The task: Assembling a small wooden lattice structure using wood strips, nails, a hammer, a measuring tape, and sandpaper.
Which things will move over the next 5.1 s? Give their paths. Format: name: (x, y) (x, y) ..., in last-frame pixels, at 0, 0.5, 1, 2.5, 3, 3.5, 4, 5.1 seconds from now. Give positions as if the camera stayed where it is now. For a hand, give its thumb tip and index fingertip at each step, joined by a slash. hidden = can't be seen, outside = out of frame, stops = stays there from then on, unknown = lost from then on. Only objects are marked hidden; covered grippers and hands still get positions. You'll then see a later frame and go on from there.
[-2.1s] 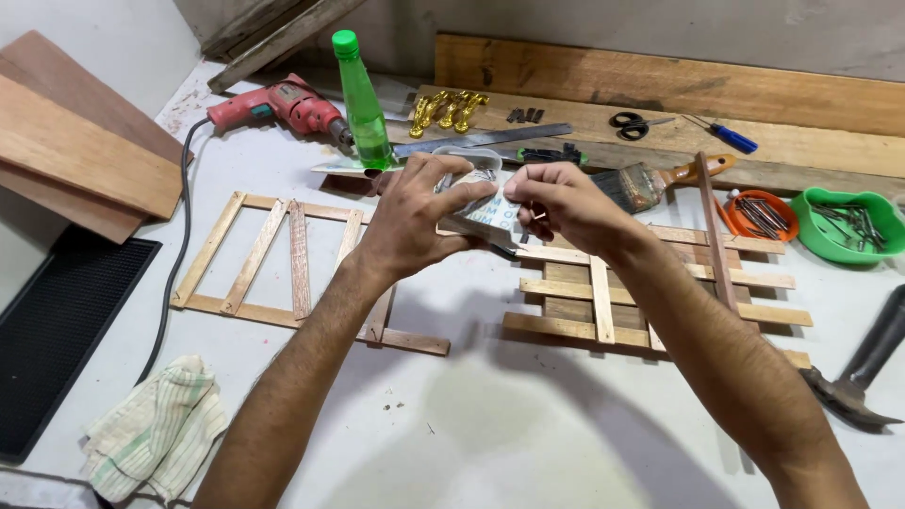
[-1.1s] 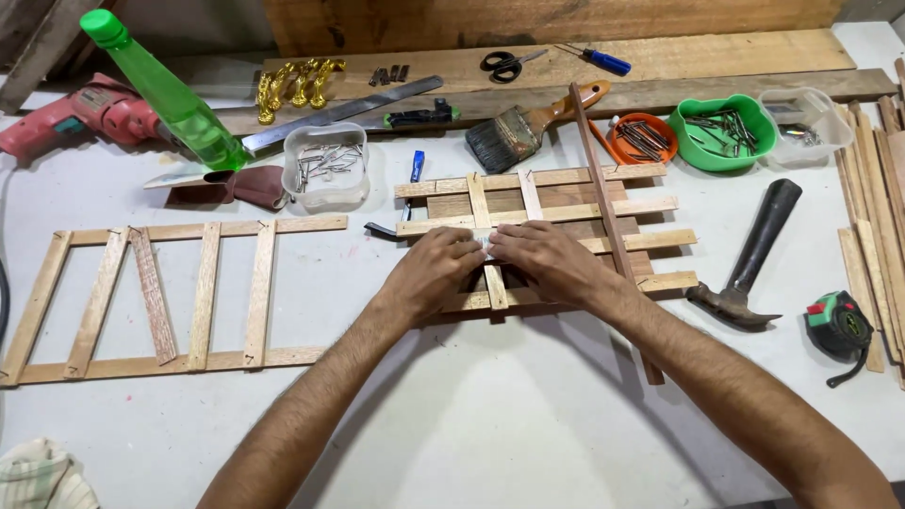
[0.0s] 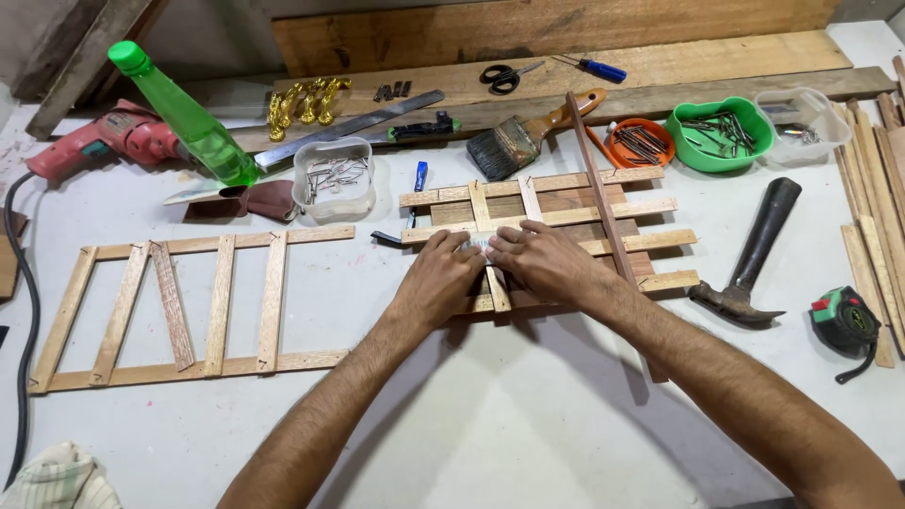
folded sandpaper piece: (481, 247) (483, 217) (482, 219) (484, 224) (494, 211) (501, 207) (497, 223) (486, 214)
left hand: (461, 272)/(476, 258) (467, 243)/(477, 231) (470, 243)/(475, 237) (469, 242)/(474, 240) (462, 185)/(470, 198) (485, 192)/(488, 200) (478, 207)/(468, 205) (468, 238)/(474, 225)
right hand: (513, 266)/(490, 250) (523, 234)/(489, 220) (510, 254)/(488, 226) (534, 259)/(493, 229) (528, 184)/(514, 193) (526, 180)/(517, 182) (519, 217)/(507, 204) (516, 240)/(487, 202)

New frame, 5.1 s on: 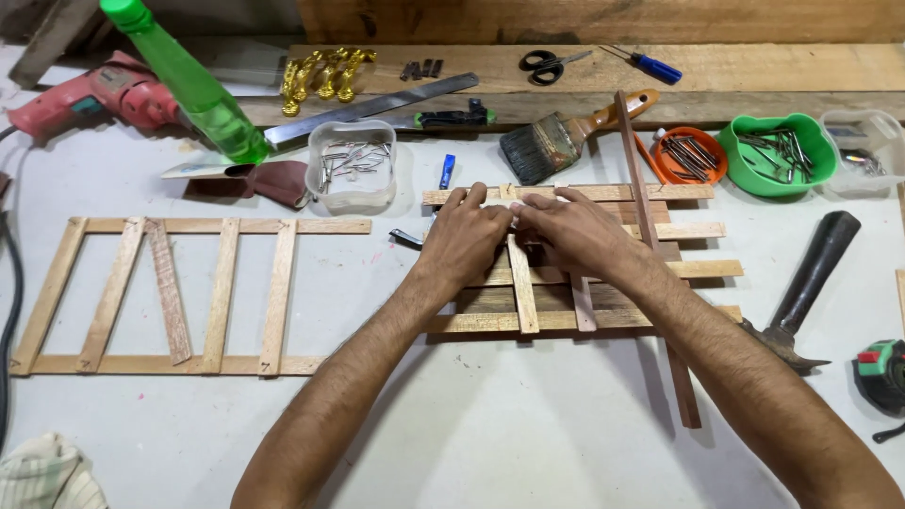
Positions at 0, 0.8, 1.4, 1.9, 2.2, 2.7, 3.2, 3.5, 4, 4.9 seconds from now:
folded sandpaper piece: (506, 216) (326, 272) (332, 272) (342, 275) stops
long reddish-brown wood strip: (655, 254) (655, 254) (655, 254) (655, 254) (655, 254) (658, 283) (640, 269) (630, 247) (530, 246) (772, 177)
left hand: (483, 240)/(491, 227) (313, 265)/(302, 260) (316, 269)/(301, 256) (424, 207)/(404, 201) (560, 221)/(542, 209) (687, 271)/(632, 261) (661, 247)/(638, 260) (624, 264)/(610, 264) (467, 287)/(452, 261) (798, 266)/(855, 248)
right hand: (536, 248)/(509, 204) (343, 257)/(342, 247) (348, 257)/(351, 258) (476, 225)/(476, 202) (644, 245)/(649, 219) (709, 303)/(707, 288) (699, 252)/(710, 214) (687, 233)/(703, 202) (606, 230)/(607, 220) (858, 353)/(838, 321)

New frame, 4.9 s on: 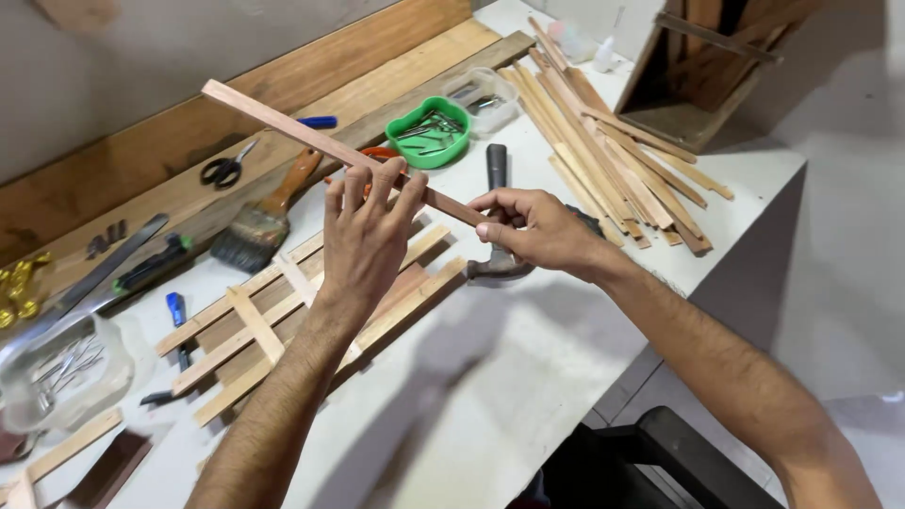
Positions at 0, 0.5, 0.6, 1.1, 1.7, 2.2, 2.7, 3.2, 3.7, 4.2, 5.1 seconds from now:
long reddish-brown wood strip: (353, 158) (578, 106) (593, 135) (608, 140) (594, 165) stops
green and black tape measure: (583, 222) (583, 222) (583, 222) (583, 222) (583, 222) (549, 215) (369, 229) (266, 287) (345, 238) (365, 239) (348, 256)
left hand: (408, 204)/(416, 174) (601, 166)/(590, 115) (611, 166)/(600, 117) (600, 166)/(598, 142) (553, 162)/(557, 121) (469, 178)/(459, 157) (328, 225)/(338, 223) (232, 292)/(236, 306) (262, 301)/(258, 309) (272, 304)/(265, 313) (280, 311)/(274, 320)
right hand: (478, 231)/(467, 217) (613, 173)/(612, 150) (622, 180)/(625, 155) (629, 185)/(628, 176) (598, 181)/(607, 163) (538, 244)/(546, 193) (330, 255)/(324, 224) (236, 322)/(208, 273) (331, 261)/(318, 244) (360, 257)/(340, 241) (340, 278)/(321, 259)

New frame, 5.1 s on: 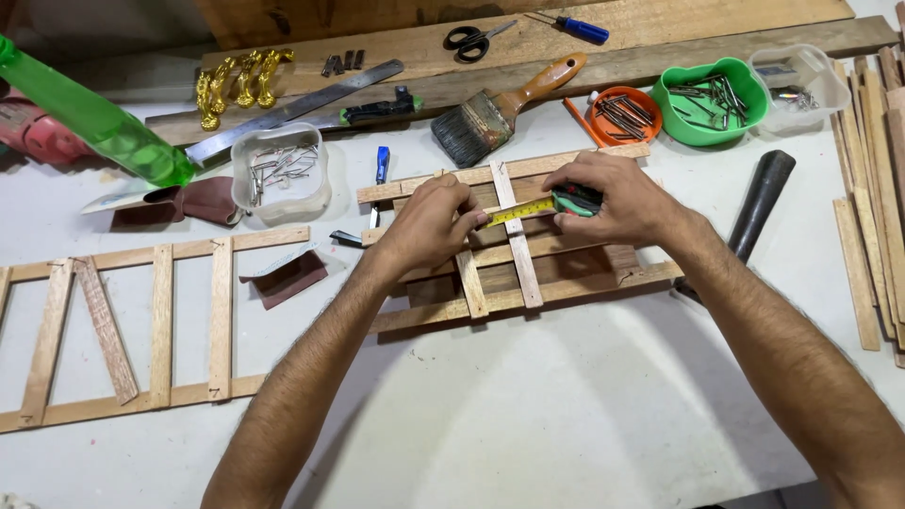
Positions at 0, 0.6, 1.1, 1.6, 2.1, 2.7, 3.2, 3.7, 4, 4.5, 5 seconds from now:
green and black tape measure: (577, 201) (558, 253) (639, 244) (835, 290) (820, 312) stops
left hand: (485, 218)/(471, 222) (483, 269)/(465, 268) (626, 238)/(614, 219) (787, 282)/(824, 264) (781, 266)/(803, 241) (553, 202)/(551, 166) (467, 331)/(438, 226) (468, 320)/(444, 234) (466, 319)/(443, 234) (454, 316)/(429, 230) (250, 191)/(245, 191)
right hand: (559, 220)/(549, 189) (545, 274)/(538, 250) (630, 260)/(630, 224) (814, 297)/(861, 266) (811, 277)/(847, 247) (607, 181)/(618, 154) (474, 292)/(453, 205) (469, 293)/(454, 215) (468, 293)/(456, 215) (453, 288)/(445, 214) (316, 203)/(323, 172)

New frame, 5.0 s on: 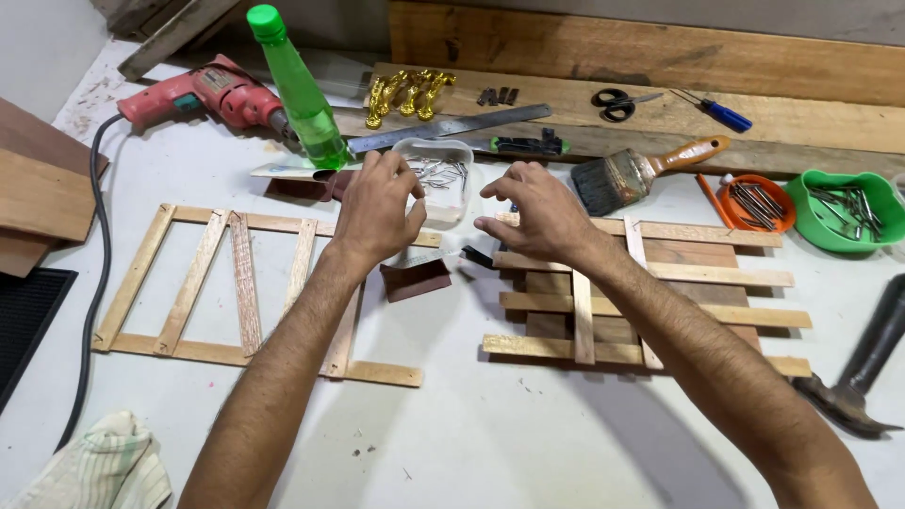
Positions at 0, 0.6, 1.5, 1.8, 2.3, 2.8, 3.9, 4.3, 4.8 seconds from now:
black-handled claw hammer: (873, 353) (873, 353) (873, 353) (873, 353) (844, 366) outside (627, 307) (694, 311) (764, 293)
small metal nail: hidden hidden (664, 230) (798, 324) (842, 376) (734, 295) (551, 306) hidden hidden
left hand: (417, 201)/(413, 199) (406, 190)/(409, 181) (647, 232)/(667, 223) (779, 318)/(804, 320) (839, 376)/(853, 376) (726, 295)/(741, 288) (549, 308)/(552, 296) (525, 269)/(525, 262) (520, 244)/(519, 236)
right hand: (478, 226)/(487, 199) (460, 213)/(466, 199) (696, 267)/(704, 251) (865, 366)/(833, 346) (859, 416)/(837, 393) outside/(882, 373) (569, 316)/(594, 266) (655, 269)/(663, 269) (753, 218)/(754, 228)

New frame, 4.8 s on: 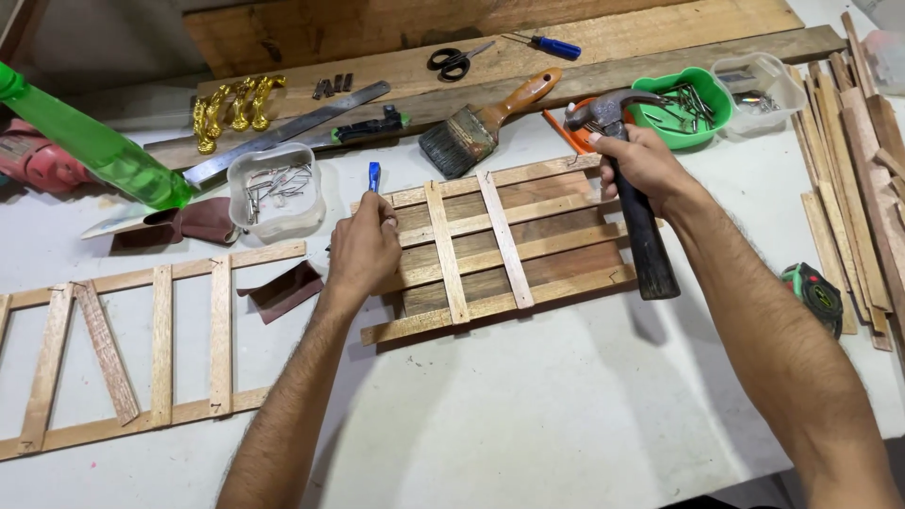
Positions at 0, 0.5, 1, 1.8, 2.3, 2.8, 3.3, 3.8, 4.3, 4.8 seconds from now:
black-handled claw hammer: (636, 205) (615, 199) (612, 192) (565, 245) (567, 244) (566, 243) (573, 245) (571, 252) (558, 244) (551, 226)
small metal nail: hidden hidden hidden (439, 278) (434, 258) (452, 252) (464, 288) (447, 252) (446, 212) (445, 216)
left hand: (390, 223)/(387, 216) (399, 207)/(401, 205) (398, 201)/(398, 199) (434, 276)/(435, 275) (429, 261)/(428, 255) (452, 254)/(453, 250) (464, 295)/(459, 290) (446, 256)/(443, 250) (445, 213)/(441, 212) (444, 219)/(439, 211)
right hand: (594, 137)/(600, 146) (576, 136)/(582, 145) (571, 130)/(574, 137) (510, 210)/(530, 223) (519, 211)/(523, 211) (521, 218)/(520, 207) (532, 229)/(526, 216) (529, 237)/(518, 218) (516, 225)/(510, 211) (504, 209)/(506, 197)

